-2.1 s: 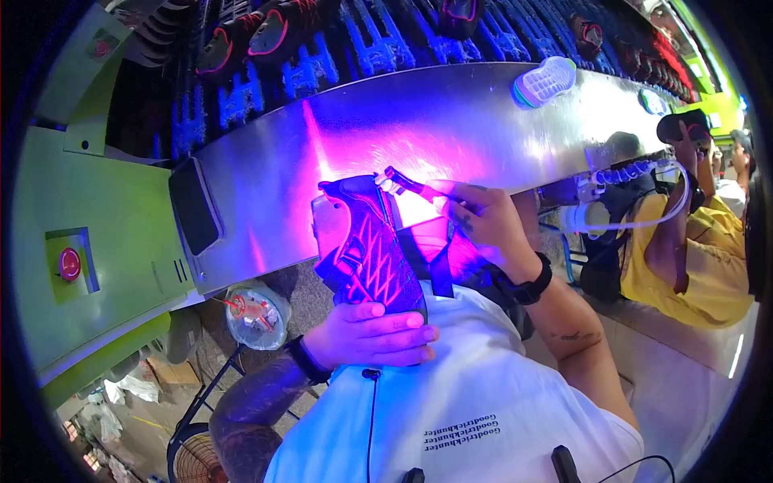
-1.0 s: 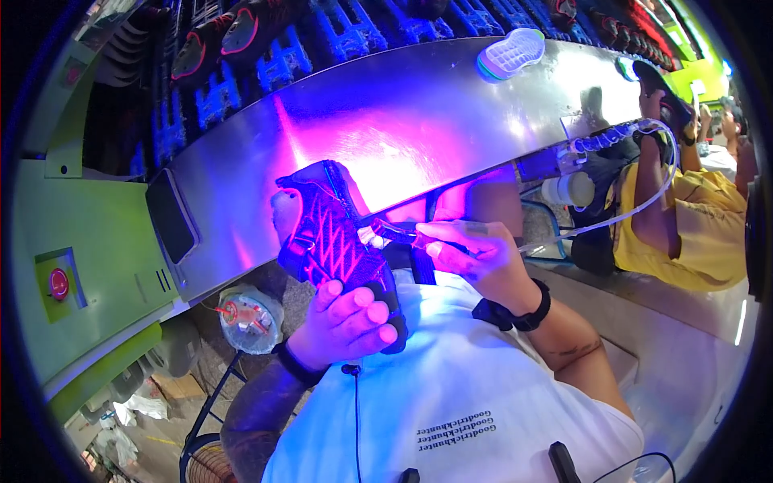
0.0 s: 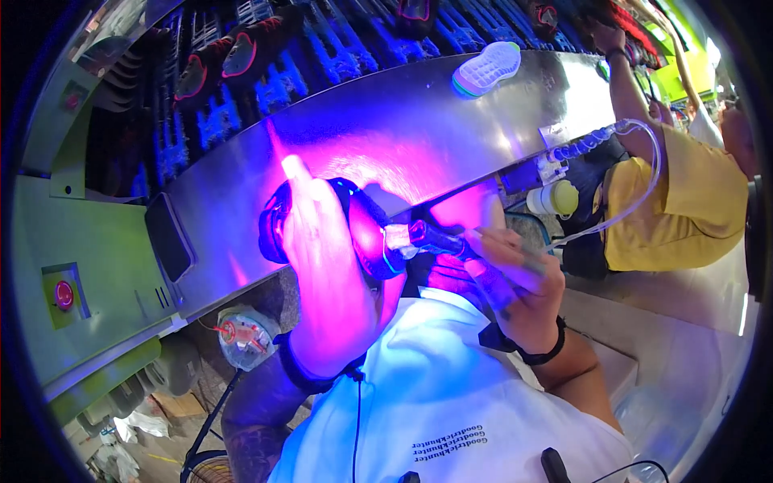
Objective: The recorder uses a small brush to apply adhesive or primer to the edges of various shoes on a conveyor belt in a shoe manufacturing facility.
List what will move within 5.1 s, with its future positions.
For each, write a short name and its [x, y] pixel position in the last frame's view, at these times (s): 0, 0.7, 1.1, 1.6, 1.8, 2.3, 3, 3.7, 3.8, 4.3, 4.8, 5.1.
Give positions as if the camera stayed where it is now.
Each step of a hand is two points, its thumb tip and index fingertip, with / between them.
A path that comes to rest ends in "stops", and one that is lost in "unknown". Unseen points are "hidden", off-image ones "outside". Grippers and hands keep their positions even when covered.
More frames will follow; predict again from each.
small black adhesive brush: [435, 239] [383, 158] [318, 165] [333, 176] [330, 181] [347, 200] [357, 200] [360, 226] [362, 227] [380, 207] [356, 166] [365, 156]
black shoe upper with red trim: [338, 229] [270, 152] [299, 231] [299, 244] [294, 243] [299, 236] [311, 252] [287, 235] [282, 232] [262, 212] [268, 210] [281, 209]
left hand: [385, 247]/[305, 174] [321, 197]/[247, 82] [326, 303]/[264, 190] [320, 324]/[259, 208] [315, 321]/[258, 205] [308, 297]/[262, 200] [317, 298]/[270, 210] [277, 247]/[248, 194] [272, 240]/[245, 189] [239, 202]/[237, 175] [208, 201]/[245, 185] [215, 214]/[274, 216]
right hand: [470, 270]/[466, 233] [402, 189]/[388, 153] [366, 191]/[344, 152] [385, 202]/[371, 171] [373, 207]/[356, 172] [382, 235]/[369, 203] [391, 228]/[382, 199] [400, 251]/[386, 219] [403, 251]/[388, 220] [426, 226]/[405, 194] [426, 190]/[395, 154] [432, 177]/[399, 136]

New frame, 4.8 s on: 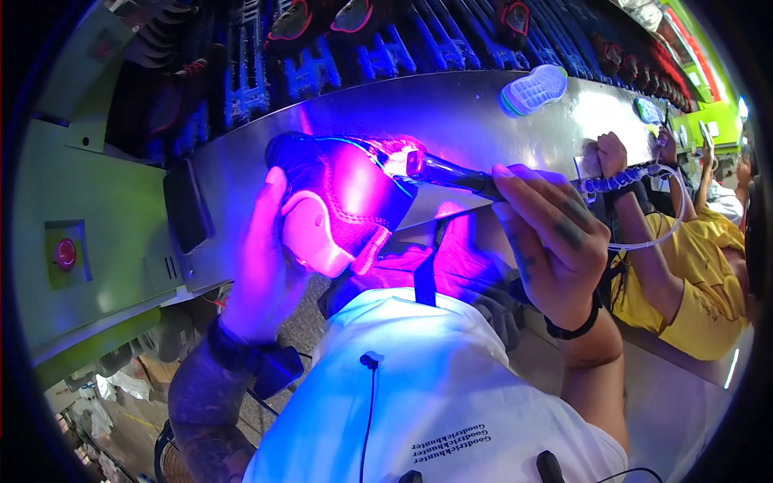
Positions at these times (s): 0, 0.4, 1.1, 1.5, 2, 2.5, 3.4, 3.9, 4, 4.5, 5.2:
small black adhesive brush: [449, 175] [467, 169] [455, 172] [422, 126] [465, 137] [504, 123] [497, 126] [445, 157] [416, 185] [407, 182] [394, 195]
black shoe upper with red trim: [342, 199] [355, 200] [389, 238] [378, 173] [410, 101] [506, 18] [523, 31] stops
black shoe upper with red trim: [296, 22] [296, 22] [296, 22] [296, 22] [296, 22] [296, 22] [353, 3] [320, 219] [331, 243] [354, 244] [347, 246]
left hand: [266, 176]/[305, 164] [273, 192]/[336, 204] [324, 214]/[356, 199] [364, 229]/[326, 119] [372, 134]/[344, 67] [493, 21]/outside [367, 20]/outside [368, 254]/[253, 187] [376, 296]/[321, 268] [388, 337]/[411, 350] [389, 326]/[401, 357]
right hand: [506, 210]/[497, 175] [518, 201]/[512, 162] [466, 197]/[463, 168] [443, 166]/[436, 130] [477, 162]/[476, 136] [504, 136]/[505, 121] [500, 140]/[502, 123] [458, 179]/[453, 152] [435, 202]/[426, 172] [422, 197]/[416, 178] [419, 218]/[410, 196]

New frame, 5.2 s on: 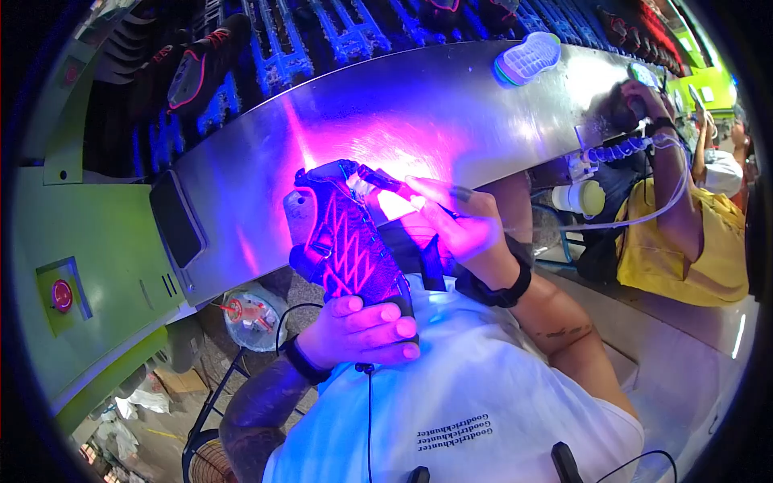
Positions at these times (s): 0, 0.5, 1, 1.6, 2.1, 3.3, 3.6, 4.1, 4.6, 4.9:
small black adhesive brush: [393, 185] [429, 247] [476, 261] [472, 149] [395, 145] [438, 239] [429, 191] [434, 229] [462, 208] [473, 183]
black shoe upper with red trim: [348, 242] [350, 248] [376, 236] [360, 134] [314, 178] [356, 242] [356, 242] [338, 222] [344, 213] [365, 219]
left hand: [400, 321]/[418, 357] [398, 336]/[400, 330] [436, 268]/[359, 211] [396, 188]/[318, 44] [340, 257]/[263, 141] [354, 284]/[299, 183] [354, 289]/[296, 181] [321, 228]/[284, 164] [282, 186]/[295, 169] [275, 178]/[340, 175]
right hand: [421, 207]/[410, 184] [458, 264]/[448, 238] [500, 293]/[499, 256] [507, 188]/[505, 141] [434, 194]/[429, 145] [460, 263]/[463, 234] [468, 226]/[464, 191] [466, 255]/[459, 224] [499, 238]/[498, 203] [527, 212]/[529, 175]

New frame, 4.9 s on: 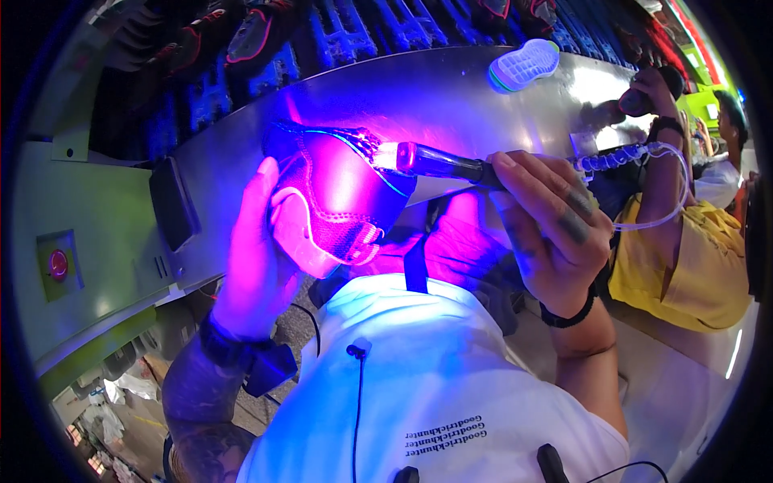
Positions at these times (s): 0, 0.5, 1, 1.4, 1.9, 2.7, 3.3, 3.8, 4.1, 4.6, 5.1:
small black adhesive brush: [444, 165] [472, 168] [446, 183] [419, 110] [462, 92] [472, 97] [468, 95] [384, 169] [373, 162] [384, 212] [380, 213]
black shoe upper with red trim: [341, 196] [351, 208] [374, 222] [384, 94] outside outside stops
black shoe upper with red trim: [258, 33] [258, 33] [258, 33] [258, 33] [258, 33] [331, 17] [350, 17] stops
black shoe upper with red trim: [193, 43] [193, 43] [193, 43] [193, 43] [193, 43] [193, 43] outside [310, 242] [332, 243] stops
left hand: [264, 156]/[325, 158] [291, 215]/[371, 218] [325, 227]/[387, 224] [351, 155]/[320, 62] [402, 6]/outside [345, 24]/outside [269, 31]/outside [367, 309]/[295, 283] [380, 328]/[383, 342] [379, 315]/[390, 346] [378, 316]/[376, 351]
right hand: [502, 198]/[496, 156] [515, 182]/[523, 144] [466, 200]/[466, 173] [435, 139]/[425, 110] [467, 112]/[471, 93] [471, 114]/[471, 97] [476, 111]/[476, 98] [403, 187]/[392, 162] [384, 177]/[382, 157] [404, 234]/[400, 211] [402, 230]/[397, 207]

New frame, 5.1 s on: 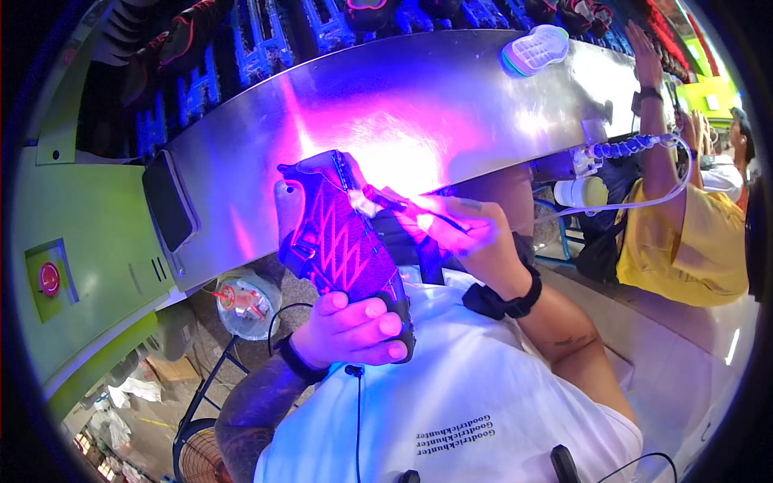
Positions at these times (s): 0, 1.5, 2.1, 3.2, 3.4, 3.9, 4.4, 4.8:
small black adhesive brush: [396, 203] [495, 133] [382, 131] [430, 202] [437, 201] [424, 214] [434, 212] [460, 194]
black shoe upper with red trim: [342, 242] [380, 82] [314, 175] [353, 216] [366, 232] [334, 223] [325, 203] [340, 202]
left hand: [393, 311]/[403, 354] [411, 164]/[339, 6] [343, 264]/[268, 133] [358, 280]/[292, 154] [363, 286]/[303, 167] [324, 243]/[274, 149] [303, 204]/[256, 142] [281, 180]/[270, 143]
right hand: [422, 221]/[414, 197] [530, 173]/[530, 126] [434, 173]/[425, 124] [457, 236]/[457, 200] [468, 236]/[469, 201] [460, 244]/[456, 208] [476, 241]/[468, 207] [503, 225]/[498, 189]

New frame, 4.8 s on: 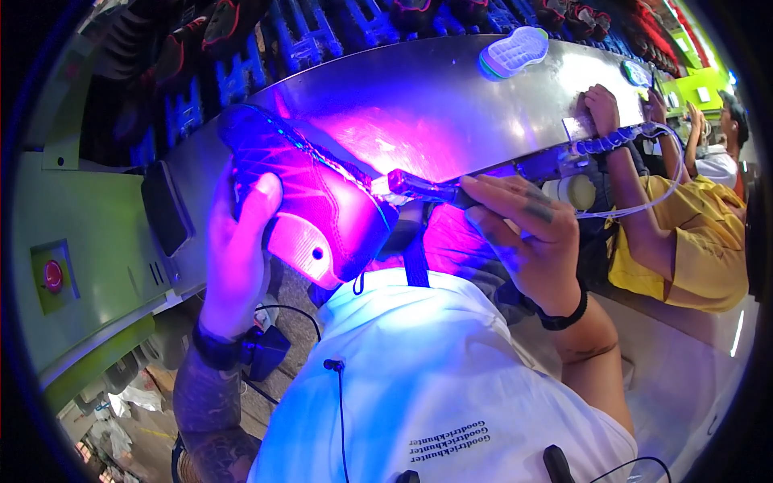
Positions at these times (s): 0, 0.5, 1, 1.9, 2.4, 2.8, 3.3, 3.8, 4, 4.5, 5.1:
small black adhesive brush: [430, 190] [453, 142] [485, 154] [418, 105] [453, 86] [452, 83] [441, 82] [444, 88] [401, 137] [394, 159] [407, 217]
black shoe upper with red trim: [312, 196] [336, 190] [357, 208] [362, 129] outside outside outside outside outside outside hidden
black shoe upper with red trim: [230, 22] [230, 22] [230, 22] [230, 22] [230, 22] outside outside outside outside outside hidden
black shoe upper with red trim: [176, 52] [176, 52] [176, 52] [176, 52] [176, 52] [223, 2] outside [219, 50] [293, 212] [353, 238] [352, 243]
left hand: [266, 181]/[259, 150] [255, 169]/[321, 152] [287, 217]/[377, 215] [308, 136]/[321, 102] outside [274, 11]/outside outside [251, 84]/[185, 36] [349, 243]/[223, 169] [400, 323]/[422, 332] [403, 325]/[424, 332]
right hand: [475, 218]/[464, 182] [514, 168]/[505, 124] [534, 162]/[532, 114] [443, 134]/[435, 110] [460, 101]/[456, 86] [466, 100]/[458, 86] [457, 99]/[448, 86] [449, 109]/[447, 86] [419, 156]/[411, 133] [415, 170]/[410, 153] [432, 230]/[422, 207]

